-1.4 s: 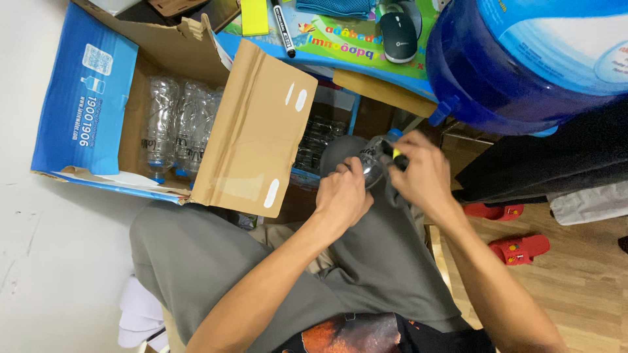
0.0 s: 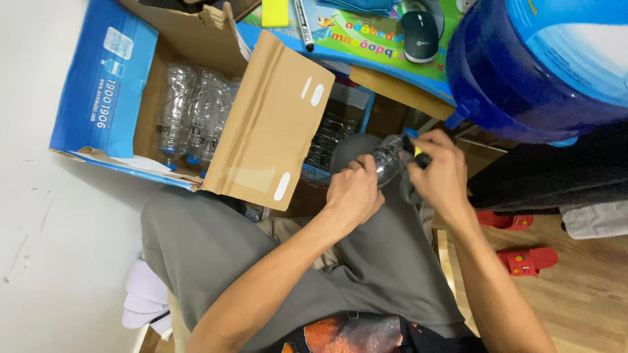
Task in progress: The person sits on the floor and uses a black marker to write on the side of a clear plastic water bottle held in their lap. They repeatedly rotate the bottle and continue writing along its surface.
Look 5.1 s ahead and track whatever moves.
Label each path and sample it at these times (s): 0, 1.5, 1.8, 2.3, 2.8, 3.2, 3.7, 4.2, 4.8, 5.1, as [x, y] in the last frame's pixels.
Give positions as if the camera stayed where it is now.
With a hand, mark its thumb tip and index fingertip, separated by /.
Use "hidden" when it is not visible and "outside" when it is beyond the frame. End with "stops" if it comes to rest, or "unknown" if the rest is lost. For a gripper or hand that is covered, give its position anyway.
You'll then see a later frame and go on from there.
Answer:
black and yellow marker-like tool: [417, 153] [409, 166] [406, 171] [409, 170] [419, 157] [410, 170] [418, 159] stops
gray cloth: [410, 189] [402, 199] [396, 203] [402, 201] [411, 191] [400, 200] [408, 192] stops
right hand: [411, 161]/[409, 141] [396, 175]/[397, 156] [392, 178]/[393, 159] [395, 177]/[395, 157] [408, 162]/[410, 147] [401, 178]/[398, 160] [407, 164]/[408, 149] [407, 163]/[412, 150] [409, 166]/[411, 150] [402, 166]/[406, 150]

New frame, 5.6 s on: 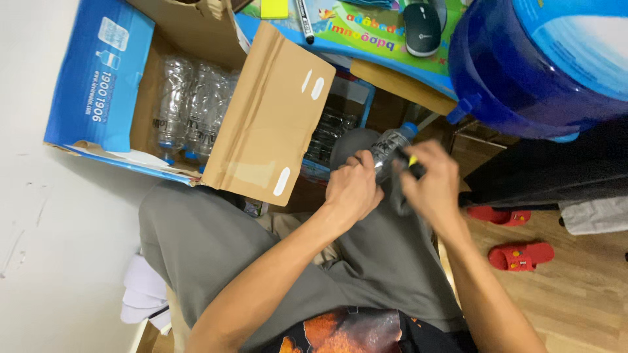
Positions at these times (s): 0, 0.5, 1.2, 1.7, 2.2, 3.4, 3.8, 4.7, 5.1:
black and yellow marker-like tool: [412, 163] [398, 173] [417, 151] [406, 154] [409, 154] [428, 152] [411, 171] [416, 164] [413, 172]
gray cloth: [399, 195] [391, 202] [398, 153] [390, 150] [394, 152] [417, 178] [409, 194] [411, 191] [407, 199]
right hand: [395, 165]/[402, 152] [385, 179]/[386, 162] [397, 144]/[411, 132] [383, 158]/[404, 137] [397, 157]/[404, 138] [417, 161]/[418, 135] [411, 179]/[397, 157] [418, 176]/[405, 152] [415, 184]/[402, 161]

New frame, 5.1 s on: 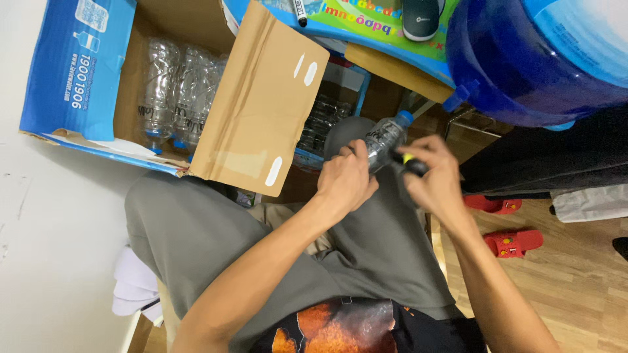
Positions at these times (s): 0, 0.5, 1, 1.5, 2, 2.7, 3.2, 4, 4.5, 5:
black and yellow marker-like tool: [409, 161] [412, 152] [412, 149] [415, 144] [409, 152] [427, 147] [430, 154] [413, 164] [405, 166] [407, 167]
gray cloth: [403, 188] [405, 180] [407, 178] [407, 173] [399, 178] [404, 166] [412, 170] [406, 177] [400, 177] [402, 188]
left hand: [371, 179]/[354, 147] [372, 179]/[354, 147] [369, 178]/[354, 147] [371, 178]/[356, 146] [375, 174]/[352, 149] [377, 167]/[350, 145] [376, 174]/[353, 142] stops
right hand: [411, 174]/[399, 150] [412, 164]/[401, 140] [410, 161]/[401, 138] [412, 157]/[405, 133] [394, 161]/[396, 138] [405, 150]/[415, 130] [407, 158]/[419, 136] [413, 167]/[406, 148] [407, 175]/[395, 152] [405, 177]/[394, 153]

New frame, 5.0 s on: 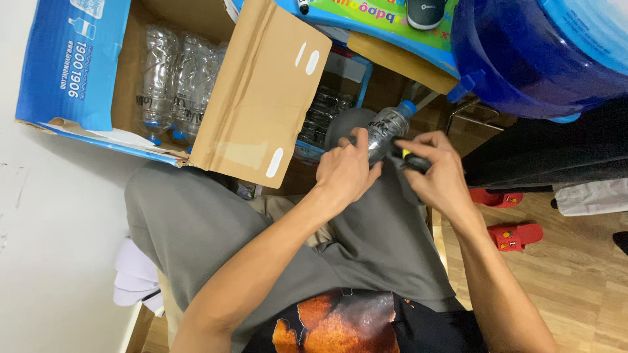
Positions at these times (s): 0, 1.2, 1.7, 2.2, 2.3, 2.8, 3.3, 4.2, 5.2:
black and yellow marker-like tool: [410, 158] [433, 135] [430, 144] [431, 141] [417, 154] [421, 152] [409, 161] [400, 161] [397, 163]
gray cloth: [404, 179] [410, 153] [410, 156] [415, 161] [404, 180] [411, 173] [408, 183] [417, 150] hidden
left hand: [378, 164]/[356, 135] [381, 167]/[351, 140] [384, 166]/[352, 141] [384, 169]/[356, 147] [383, 168]/[356, 143] [384, 165]/[350, 138] [388, 168]/[354, 143] [384, 171]/[357, 150] [381, 166]/[354, 149]
right hand: [408, 168]/[397, 143] [402, 146]/[417, 122] [404, 144]/[414, 134] [406, 143]/[422, 134] [402, 161]/[405, 148] [421, 157]/[414, 136] [412, 156]/[401, 144] [401, 157]/[391, 149] [397, 158]/[391, 153]

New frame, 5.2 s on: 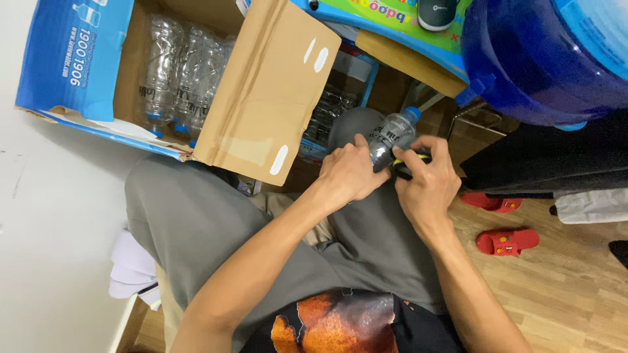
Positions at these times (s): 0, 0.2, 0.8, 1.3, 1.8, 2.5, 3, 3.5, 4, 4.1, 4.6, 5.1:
black and yellow marker-like tool: [402, 165] [403, 165] [401, 164] [406, 162] [401, 159] [409, 174] [414, 168] [429, 150] [407, 160] [407, 164] [419, 139] [398, 149]
gray cloth: hidden hidden hidden [426, 150] [419, 152] [411, 154] [402, 191] [416, 174] [400, 180] [400, 184] [413, 164] hidden
left hand: [386, 167]/[359, 149] [388, 170]/[361, 149] [387, 169]/[360, 151] [388, 170]/[361, 152] [387, 173]/[362, 153] [388, 166]/[359, 152] [384, 171]/[355, 146] [386, 180]/[356, 146] [379, 178]/[349, 142] [380, 178]/[349, 140] [376, 177]/[352, 140] [373, 177]/[352, 138]
right hand: [402, 160]/[397, 155] [403, 160]/[398, 154] [398, 158]/[395, 154] [409, 157]/[398, 150] [393, 162]/[396, 149] [411, 173]/[402, 167] [410, 180]/[398, 154] [422, 159]/[415, 135] [404, 172]/[391, 145] [404, 179]/[390, 151] [419, 151]/[411, 125] [400, 163]/[387, 140]

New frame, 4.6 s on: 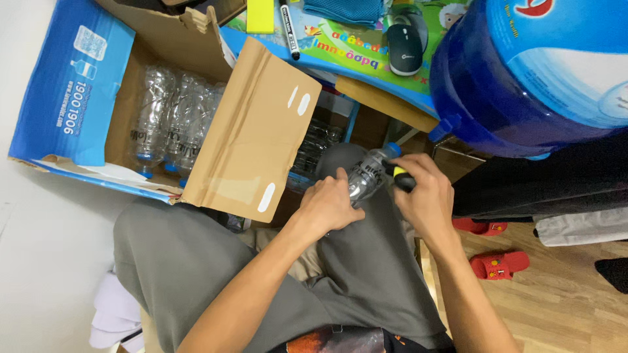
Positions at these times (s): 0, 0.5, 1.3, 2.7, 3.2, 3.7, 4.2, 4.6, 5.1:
black and yellow marker-like tool: [399, 175] [380, 185] [374, 190] [397, 176] [386, 195] [415, 178] [434, 177] [393, 200] [392, 198]
gray cloth: [395, 198] hidden hidden [393, 200] [382, 217] [392, 183] [407, 190] [389, 221] [389, 218]
right hand: [401, 186]/[391, 163] [384, 197]/[370, 176] [378, 202]/[363, 180] [397, 188]/[386, 165] [386, 207]/[367, 184] [379, 192]/[398, 165] [405, 181]/[414, 167] [389, 212]/[378, 187] [392, 210]/[378, 186]

